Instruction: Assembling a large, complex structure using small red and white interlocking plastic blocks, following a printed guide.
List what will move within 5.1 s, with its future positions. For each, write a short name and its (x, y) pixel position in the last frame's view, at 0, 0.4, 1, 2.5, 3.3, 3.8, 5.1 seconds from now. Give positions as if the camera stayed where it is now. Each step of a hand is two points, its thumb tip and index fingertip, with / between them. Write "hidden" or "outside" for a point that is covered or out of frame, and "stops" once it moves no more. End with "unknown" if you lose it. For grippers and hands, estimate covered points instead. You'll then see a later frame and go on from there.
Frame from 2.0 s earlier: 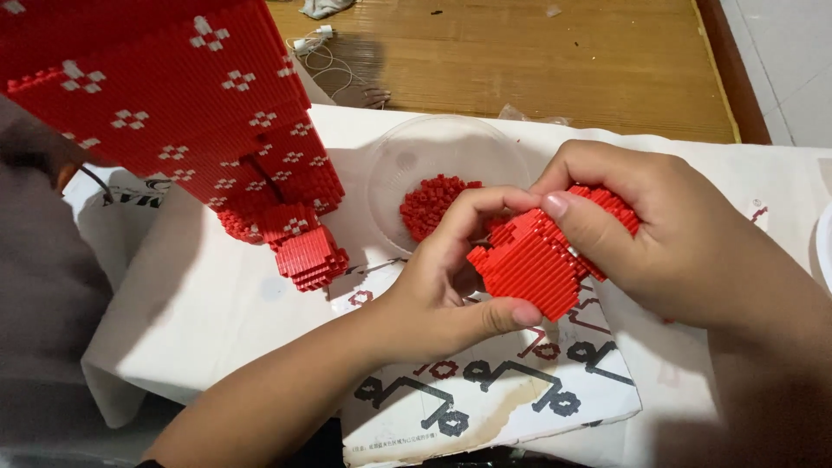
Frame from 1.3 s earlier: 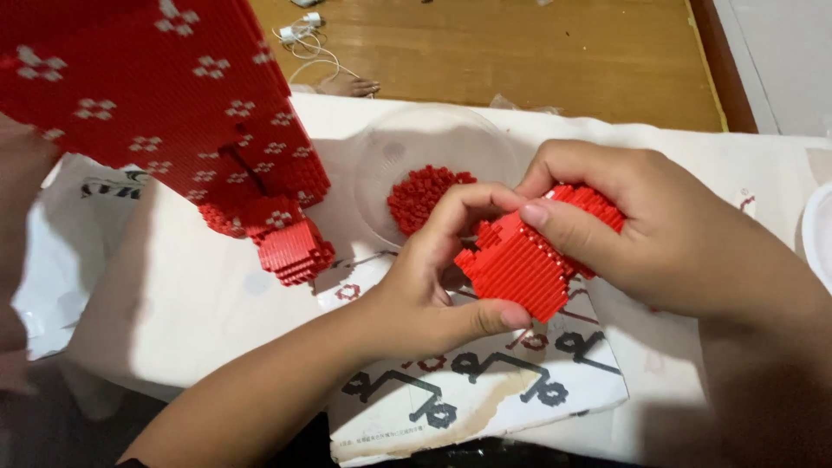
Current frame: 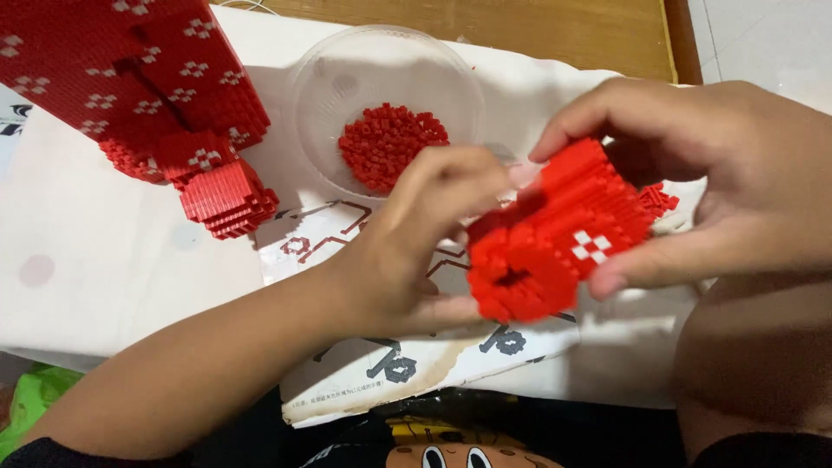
small hollow red block assembly with white flower pattern: (556, 234) (558, 253) (627, 213) (557, 264) (553, 262) (550, 264) (550, 249)
left hand: (531, 306)/(509, 178) (501, 320)/(543, 195) (513, 307)/(528, 156) (446, 171)/(452, 164) (456, 213)/(491, 218) (472, 225)/(498, 236) (466, 219)/(489, 249)
right hand: (598, 301)/(545, 162) (602, 262)/(520, 173) (623, 264)/(608, 144) (531, 306)/(542, 203) (530, 313)/(531, 213) (521, 311)/(532, 216) (528, 303)/(534, 201)

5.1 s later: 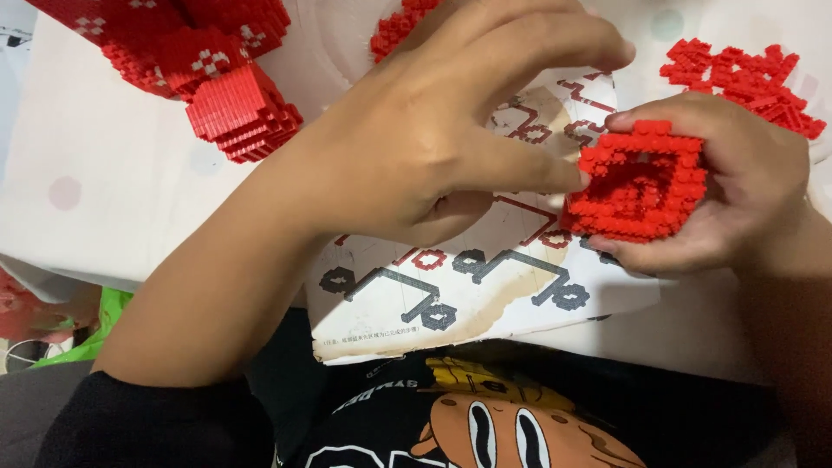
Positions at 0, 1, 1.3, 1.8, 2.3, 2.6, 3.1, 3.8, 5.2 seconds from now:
small hollow red block assembly with white flower pattern: (637, 185) (636, 183) (636, 181) (632, 182) (633, 181) (630, 183) (619, 181) (617, 181) (609, 190)
left hand: (538, 137)/(567, 179) (487, 163)/(559, 187) (504, 158)/(552, 190) (540, 178)/(584, 201) (537, 197)/(590, 233) (530, 203)/(591, 240) (544, 227)/(626, 266) (538, 210)/(650, 232) (472, 118)/(581, 109)
right hand: (597, 250)/(624, 121) (595, 252)/(627, 116) (595, 250)/(628, 114) (591, 247)/(632, 122) (594, 250)/(621, 133) (593, 243)/(616, 127) (594, 225)/(641, 148) (580, 234)/(624, 131) (569, 239)/(604, 129)

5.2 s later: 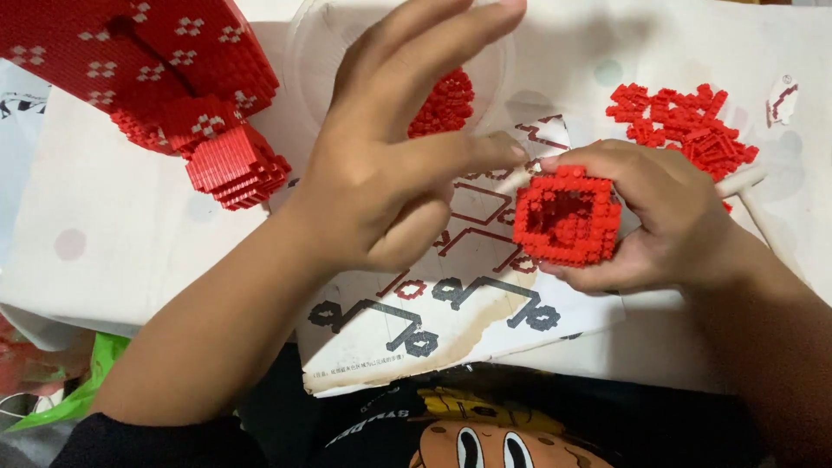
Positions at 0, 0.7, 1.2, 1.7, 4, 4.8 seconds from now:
small hollow red block assembly with white flower pattern: (567, 217) (574, 227) (561, 236) (564, 223) (605, 202) (598, 209)
left hand: (433, 164)/(522, 153) (482, 178)/(546, 171) (495, 206)/(588, 190) (491, 197)/(565, 141) (571, 181)/(570, 165) (559, 188)/(560, 171)
right hand: (538, 263)/(556, 164) (552, 286)/(589, 174) (539, 283)/(582, 177) (547, 282)/(587, 166) (600, 205)/(547, 200) (585, 270)/(560, 195)

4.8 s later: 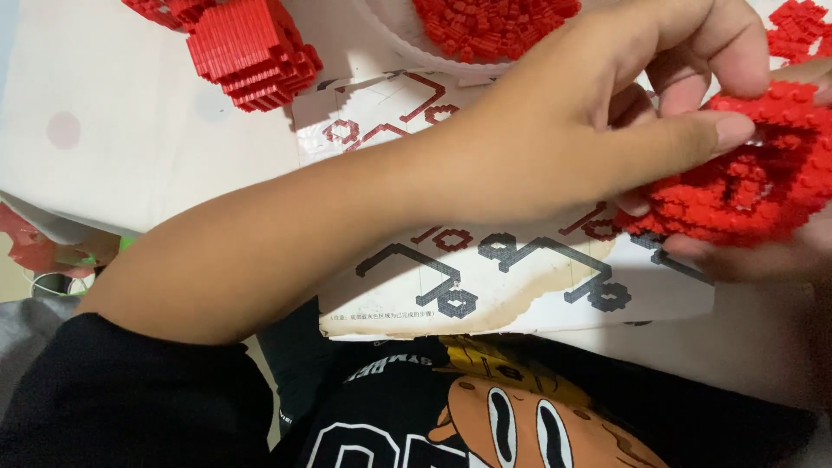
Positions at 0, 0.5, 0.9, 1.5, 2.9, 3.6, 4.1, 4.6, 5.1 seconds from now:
small hollow red block assembly with white flower pattern: (741, 169) (749, 175) (756, 195) (802, 201) (768, 206) (780, 201) (751, 207) (780, 210) outside
left hand: (737, 128)/(739, 100) (730, 124)/(770, 101) (736, 140)/(755, 126) (810, 205)/(785, 110) (758, 299)/outside (743, 313)/outside (731, 306)/outside (731, 333)/outside (758, 153)/(770, 83)
right hand: (670, 243)/(662, 143) (717, 234)/(701, 148) (662, 264)/(819, 114) (693, 305)/outside (712, 248)/(777, 212) (800, 312)/outside (682, 316)/outside (762, 309)/outside outside/(751, 101)

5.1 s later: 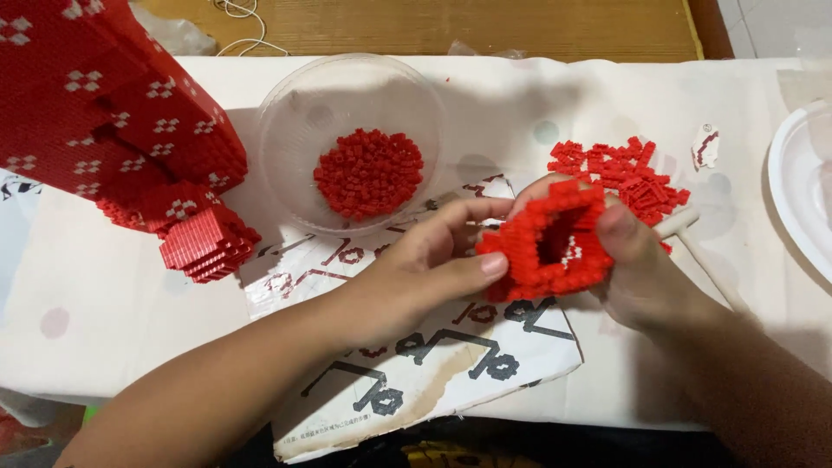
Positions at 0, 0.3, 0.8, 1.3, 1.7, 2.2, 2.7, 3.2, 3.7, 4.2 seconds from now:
small hollow red block assembly with white flower pattern: (549, 243) (529, 260) (517, 259) (520, 274) (524, 296) (524, 309) (512, 306) (512, 308) (520, 305) (524, 320)
left hand: (496, 260)/(520, 210) (496, 269)/(511, 220) (497, 291)/(500, 203) (498, 379)/(479, 165) (502, 388)/(498, 194) (513, 411)/(514, 198) (524, 349)/(515, 211) (518, 354)/(514, 208) (507, 355)/(510, 202) (510, 367)/(520, 216)
right hand: (600, 212)/(520, 219) (560, 237)/(513, 242) (564, 278)/(507, 208) (568, 363)/(540, 175) (557, 361)/(566, 203) (549, 385)/(584, 221) (547, 376)/(557, 216) (532, 380)/(556, 221) (526, 356)/(558, 203) (522, 367)/(556, 226)

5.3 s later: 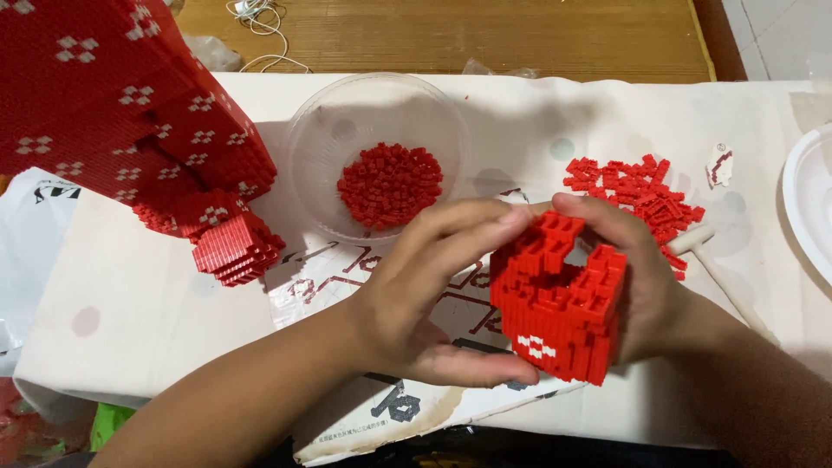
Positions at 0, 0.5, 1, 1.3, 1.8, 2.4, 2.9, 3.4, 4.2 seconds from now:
small hollow red block assembly with white flower pattern: (559, 296) (549, 305) (547, 298) (543, 278) (541, 267) (535, 277) (536, 272) (532, 267) (524, 284)
left hand: (535, 381)/(505, 225) (527, 361)/(531, 238) (523, 341)/(522, 217) (528, 369)/(522, 194) (516, 270)/(513, 232) (523, 277)/(521, 233) (534, 324)/(519, 194) (534, 373)/(500, 171) (526, 359)/(514, 189)
right hand: (543, 377)/(570, 208) (542, 372)/(553, 215) (531, 367)/(550, 203) (527, 322)/(547, 189) (524, 315)/(535, 189) (516, 321)/(522, 201) (524, 326)/(536, 193) (538, 344)/(568, 212) (528, 348)/(558, 224)

